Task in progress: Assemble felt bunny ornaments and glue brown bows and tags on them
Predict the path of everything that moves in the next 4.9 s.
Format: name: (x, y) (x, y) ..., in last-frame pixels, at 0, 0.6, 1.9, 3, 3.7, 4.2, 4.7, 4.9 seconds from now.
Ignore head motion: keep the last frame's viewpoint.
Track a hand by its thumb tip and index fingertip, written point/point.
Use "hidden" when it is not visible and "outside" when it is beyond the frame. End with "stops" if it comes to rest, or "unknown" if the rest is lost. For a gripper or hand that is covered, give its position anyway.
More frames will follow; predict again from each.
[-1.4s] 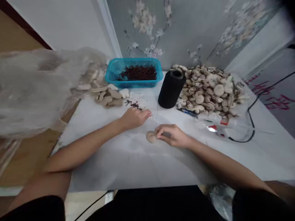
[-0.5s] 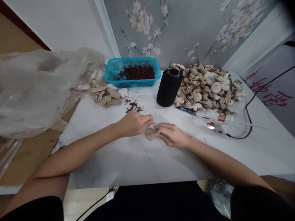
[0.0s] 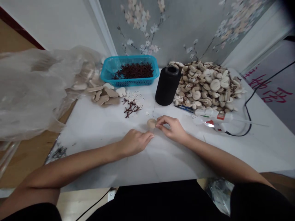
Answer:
beige and white felt bunny: (152, 125) (154, 127) (159, 132) (158, 126) (156, 120) (163, 128) (164, 132) (162, 126)
left hand: (153, 137)/(150, 137) (154, 128)/(153, 132) (156, 125)/(151, 129) (165, 120)/(157, 111) (157, 117)/(153, 117) (165, 130)/(161, 126) (163, 134)/(163, 132) (162, 130)/(158, 124)
right hand: (157, 126)/(158, 127) (160, 130)/(160, 128) (163, 131)/(167, 136) (160, 124)/(161, 123) (169, 132)/(166, 136) (174, 123)/(168, 126) (171, 124)/(167, 128) (173, 129)/(169, 132)

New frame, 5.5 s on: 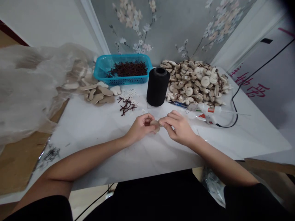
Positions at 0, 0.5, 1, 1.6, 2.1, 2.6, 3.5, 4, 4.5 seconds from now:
beige and white felt bunny: (156, 125) (163, 132) (160, 135) (172, 133) (171, 134) (167, 135) (166, 142) (120, 127) (94, 128)
left hand: (160, 126)/(154, 123) (156, 135)/(158, 136) (154, 141)/(153, 141) (160, 137)/(160, 126) (169, 132)/(169, 132) (166, 139)/(166, 138) (157, 145)/(162, 150) (110, 136)/(121, 135) (93, 103)/(91, 100)
right hand: (164, 123)/(161, 126) (166, 125)/(163, 128) (161, 134)/(159, 133) (178, 131)/(177, 134) (183, 137)/(176, 137) (173, 133)/(171, 136) (173, 142)/(169, 134) (174, 138)/(172, 127) unknown

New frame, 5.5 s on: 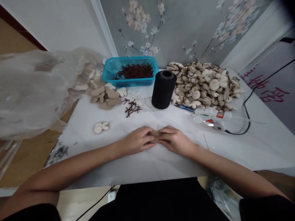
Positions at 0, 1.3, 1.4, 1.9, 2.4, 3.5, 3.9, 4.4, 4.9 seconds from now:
beige and white felt bunny: (155, 136) (147, 115) (146, 115) (150, 105) (152, 100) (151, 125) (152, 129) (152, 125) (153, 128)
black thread spool: (164, 90) (164, 90) (164, 90) (167, 82) (165, 79) stops
left hand: (154, 145)/(155, 139) (148, 102)/(149, 98) (149, 102)/(150, 100) (141, 97)/(138, 98) (136, 102)/(135, 106) (152, 136)/(152, 136) (155, 121)/(154, 124) (152, 136)/(154, 137) (155, 120)/(155, 123)
right hand: (159, 141)/(157, 141) (153, 118)/(152, 119) (152, 118)/(152, 119) (154, 107)/(155, 108) (154, 102)/(156, 103) (160, 126)/(158, 130) (160, 131)/(160, 134) (158, 127)/(160, 128) (161, 130)/(162, 132)

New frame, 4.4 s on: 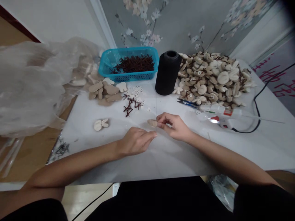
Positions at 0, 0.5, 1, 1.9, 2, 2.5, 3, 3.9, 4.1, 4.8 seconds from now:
beige and white felt bunny: (153, 123) (154, 127) (155, 122) (165, 127) (165, 126) (165, 125) (164, 124) (166, 110) (167, 110) (170, 122)
left hand: (152, 135)/(155, 135) (157, 117)/(156, 121) (156, 131)/(157, 131) (163, 121)/(160, 123) (162, 121)/(159, 124) (158, 119)/(154, 124) (160, 117)/(156, 122) (163, 122)/(167, 120) (160, 121)/(165, 120) (168, 124)/(161, 123)
right hand: (159, 125)/(161, 126) (162, 129)/(163, 131) (162, 125)/(160, 126) (171, 128)/(170, 130) (171, 128)/(170, 128) (172, 124)/(173, 127) (167, 123)/(165, 118) (169, 109)/(171, 113) (171, 110)/(172, 113) (172, 123)/(173, 125)

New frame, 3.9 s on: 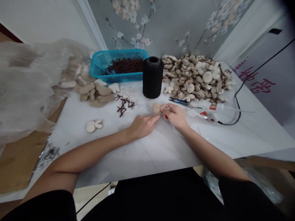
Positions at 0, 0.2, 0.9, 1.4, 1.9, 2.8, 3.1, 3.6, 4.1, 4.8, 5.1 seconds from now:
beige and white felt bunny: (158, 109) (159, 109) (162, 120) (158, 119) (158, 114) (151, 118) (154, 118) (157, 123) (157, 125) (152, 119) (152, 119)
left hand: (156, 120)/(160, 118) (153, 120)/(158, 118) (161, 122)/(154, 121) (166, 107)/(151, 112) (157, 108)/(145, 109) (153, 117)/(143, 116) (154, 122)/(148, 121) (152, 128)/(148, 132) (150, 127)/(145, 133) (154, 120)/(142, 120) (156, 121)/(145, 122)
right hand: (161, 107)/(163, 111) (162, 108)/(164, 111) (164, 121)/(165, 123) (161, 117)/(160, 120) (160, 111)/(162, 116) (157, 119)/(154, 120) (159, 115)/(157, 117) (157, 117)/(159, 119) (157, 120)/(158, 123) (159, 118)/(157, 120) (158, 118)/(155, 120)

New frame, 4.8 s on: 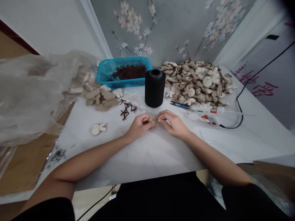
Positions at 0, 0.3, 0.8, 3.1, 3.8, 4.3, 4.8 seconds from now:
beige and white felt bunny: (154, 122) (154, 122) (157, 121) (106, 126) stops
beige and white felt bunny: hidden hidden hidden (100, 101) (100, 102) (163, 135) (163, 129)
left hand: (156, 123)/(145, 123) (158, 124)/(147, 125) (154, 126)/(148, 131) unknown
right hand: (161, 121)/(159, 123) (160, 121)/(158, 123) (160, 119)/(161, 121) (110, 115)/(108, 113) (113, 110)/(108, 106) (171, 137)/(161, 133) (169, 135)/(165, 133)

